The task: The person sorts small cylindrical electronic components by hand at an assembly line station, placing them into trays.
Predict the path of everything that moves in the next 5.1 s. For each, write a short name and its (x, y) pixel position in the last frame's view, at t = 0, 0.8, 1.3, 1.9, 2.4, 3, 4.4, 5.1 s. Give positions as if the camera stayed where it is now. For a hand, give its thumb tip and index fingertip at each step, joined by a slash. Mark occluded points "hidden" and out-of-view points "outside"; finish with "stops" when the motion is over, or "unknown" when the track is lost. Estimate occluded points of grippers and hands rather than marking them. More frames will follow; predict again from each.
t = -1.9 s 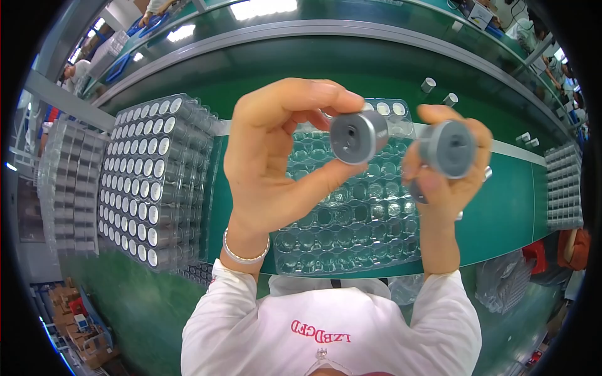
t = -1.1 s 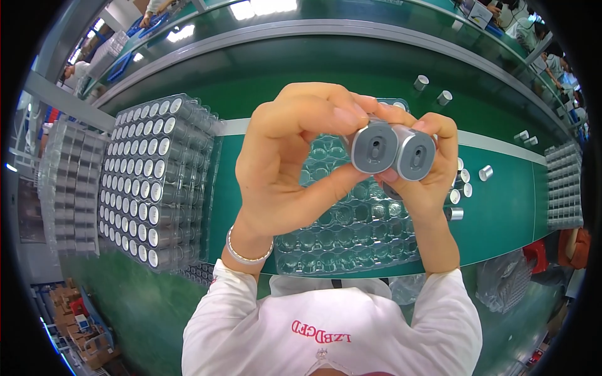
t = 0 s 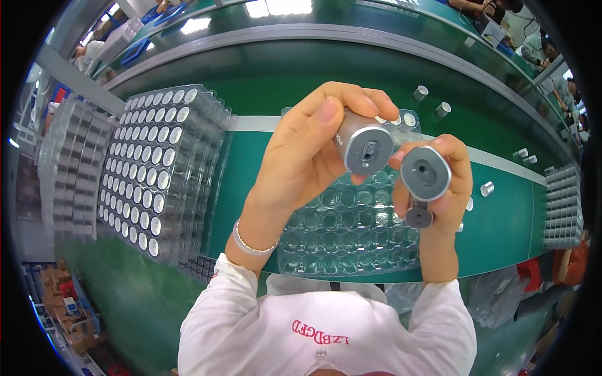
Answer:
silver cylindrical component: (363, 144) (429, 165) (457, 166) (418, 129) (413, 136) stops
silver cylindrical component: (425, 172) (518, 156) (532, 164) (452, 123) (452, 123) (446, 128) (400, 132) (400, 132)
silver cylindrical component: (419, 215) (497, 193) (519, 200) (476, 157) (474, 155) (472, 161) (443, 139) (433, 172)
silver cylindrical component: (420, 93) (420, 93) (420, 93) (420, 93) (420, 93) (420, 93) (396, 100) (391, 127)
silver cylindrical component: (443, 110) (443, 110) (443, 110) (443, 110) (443, 110) (443, 110) (435, 107) (435, 141)
left hand: (311, 100)/(363, 103) (409, 177)/(426, 109) (459, 179)/(459, 125) (414, 141)/(418, 120) (410, 142)/(416, 129) (476, 265)/(516, 251) (398, 112)/(397, 75) (377, 172)/(391, 108)
right hand: (433, 212)/(429, 144) (535, 149)/(505, 109) (551, 172)/(527, 123) (467, 134)/(457, 113) (464, 129)/(458, 116) (461, 140)/(454, 118) (454, 99)/(430, 104) (460, 169)/(431, 128)

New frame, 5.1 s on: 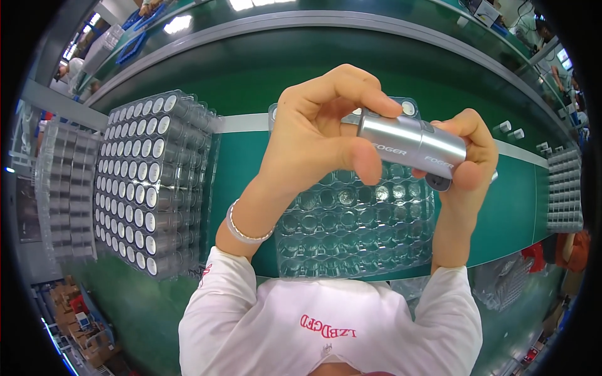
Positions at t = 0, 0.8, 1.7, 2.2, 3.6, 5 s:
silver cylindrical component: (437, 180) (473, 175) (417, 180) hidden hidden (435, 152)
silver cylindrical component: (389, 137) (399, 145) (390, 139) (367, 122) hidden hidden
silver cylindrical component: (442, 150) (454, 147) (434, 142) (386, 121) hidden hidden
silver cylindrical component: (502, 127) (502, 127) (502, 127) (502, 127) hidden (377, 116)
silver cylindrical component: (515, 134) (515, 134) (515, 134) (515, 134) (423, 112) (425, 118)
left hand: (374, 192)/(388, 108) (380, 174)/(381, 69) (378, 164)/(352, 72) (362, 133)/(372, 118) (418, 150)/(425, 103) (376, 144)/(381, 96)
right hand: (470, 181)/(433, 125) (437, 160)/(468, 124) (409, 160)/(444, 108) (391, 130)/(383, 110) (435, 122)/(431, 92) (458, 113)/(432, 122)

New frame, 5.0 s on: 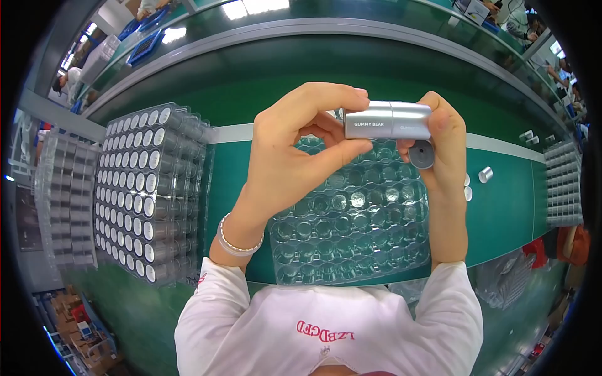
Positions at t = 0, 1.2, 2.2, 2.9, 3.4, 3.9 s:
silver cylindrical component: (421, 154) (441, 154) (401, 154) (390, 136) (381, 138) hidden
silver cylindrical component: (368, 120) (358, 127) (359, 117) (318, 117) (331, 136) (331, 136)
silver cylindrical component: (411, 120) (410, 126) (392, 113) (364, 102) (357, 109) (310, 135)
left hand: (361, 149)/(363, 101) (354, 152)/(337, 100) (362, 145)/(366, 96) (323, 126)/(328, 105) (323, 119)/(317, 84) (269, 95)/(256, 66)
right hand: (443, 112)/(419, 123) (404, 143)/(429, 118) (407, 90)/(375, 96) (388, 92)/(367, 90) (370, 100)/(364, 90) (308, 125)/(319, 117)

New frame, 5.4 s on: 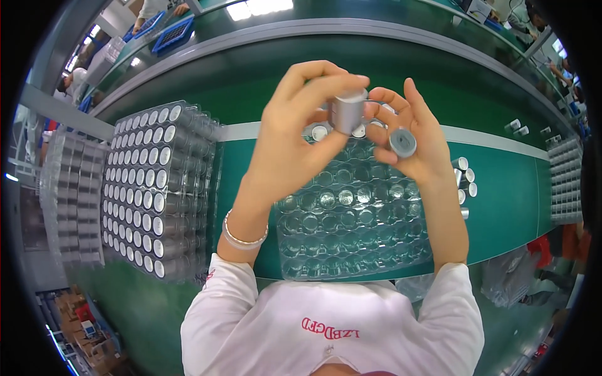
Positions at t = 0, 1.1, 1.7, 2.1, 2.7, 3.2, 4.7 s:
silver cylindrical component: (403, 142) (402, 117) (398, 104) (400, 86) (410, 122) (422, 118) (390, 109)
silver cylindrical component: (348, 110) (361, 120) (357, 106) (355, 97) (366, 115) (370, 122) (346, 106)
left hand: (343, 128)/(359, 80) (359, 146)/(357, 104) (355, 130)/(356, 87) (356, 120)/(353, 83) (359, 135)/(355, 91) (357, 147)/(347, 85) (351, 123)/(331, 76)
right hand: (407, 88)/(371, 100) (412, 143)/(421, 98) (410, 84)/(388, 104) (421, 84)/(400, 92) (418, 111)/(410, 106) (413, 145)/(437, 112) (389, 132)/(392, 93)

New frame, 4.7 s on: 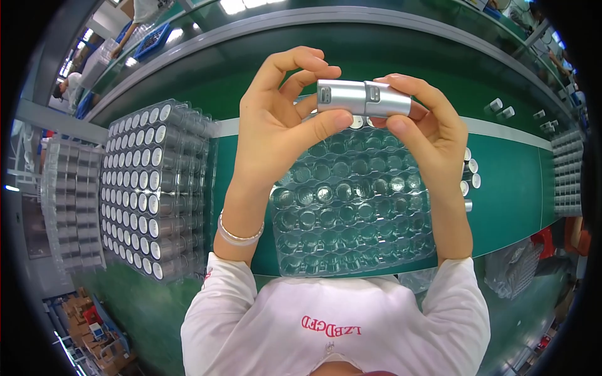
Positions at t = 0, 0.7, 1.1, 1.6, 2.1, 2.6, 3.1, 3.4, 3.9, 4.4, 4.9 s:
silver cylindrical component: (388, 100) (405, 105) (407, 109) (406, 122) (316, 114) (299, 129) (294, 128) stops
silver cylindrical component: (340, 97) (353, 105) (355, 107) (358, 116) (279, 120) (279, 130) stops
silver cylindrical component: (494, 105) (494, 105) (494, 105) (494, 105) (494, 105) (494, 105) (474, 99) (430, 72) (307, 103) (332, 119) (339, 132)
silver cylindrical component: (506, 113) (506, 113) (506, 113) (506, 113) (506, 113) (506, 113) (468, 107) (442, 104) (398, 103) (419, 119) (420, 123)
left hand: (346, 115)/(322, 65) (354, 144)/(349, 96) (352, 144)/(324, 62) (359, 141)/(324, 65) (280, 130)/(283, 103) (277, 137)/(281, 112) (266, 112)/(258, 90) (328, 117)/(329, 78) (322, 128)/(306, 66) (339, 153)/(316, 74) (340, 158)/(336, 100)
right hand: (388, 125)/(391, 82) (405, 132)/(423, 87) (407, 138)/(423, 93) (399, 144)/(427, 108) (330, 120)/(327, 99) (309, 131)/(308, 116) (472, 87)/(476, 85) (420, 80)/(419, 69) (389, 119)/(403, 61) (399, 161)/(434, 123) (410, 146)/(429, 104)

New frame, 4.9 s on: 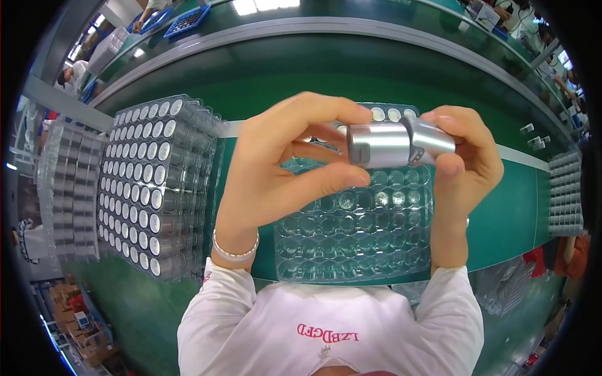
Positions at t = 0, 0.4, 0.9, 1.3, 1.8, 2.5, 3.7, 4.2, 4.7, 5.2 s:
silver cylindrical component: (378, 146) (369, 139) (364, 134) (363, 148) (284, 152) (289, 162) stops
silver cylindrical component: (431, 141) (410, 144) (414, 141) (408, 143) (349, 146) (305, 157) stops
silver cylindrical component: (464, 172) (464, 172) (464, 172) (464, 172) (464, 172) (464, 172) (439, 142) (365, 124) (362, 135) (364, 142)
silver cylindrical component: (471, 184) (471, 184) (471, 184) (471, 184) (471, 184) (471, 184) (442, 168) (423, 143) (407, 154) (414, 154)
left hand: (358, 168)/(361, 114) (357, 133)/(353, 115) (361, 168)/(346, 74) (373, 173)/(367, 95) (291, 159)/(289, 128) (291, 162)/(286, 134) (406, 171)/(411, 133) (352, 148)/(358, 92) (344, 156)/(359, 110) (345, 164)/(361, 121)
right hand: (422, 162)/(442, 125) (420, 110)/(416, 137) (397, 169)/(438, 132) (388, 165)/(429, 122) (351, 153)/(345, 128) (332, 170)/(330, 140) (449, 163)/(444, 134) (423, 161)/(434, 127) (434, 155)/(415, 121) (440, 164)/(423, 119)

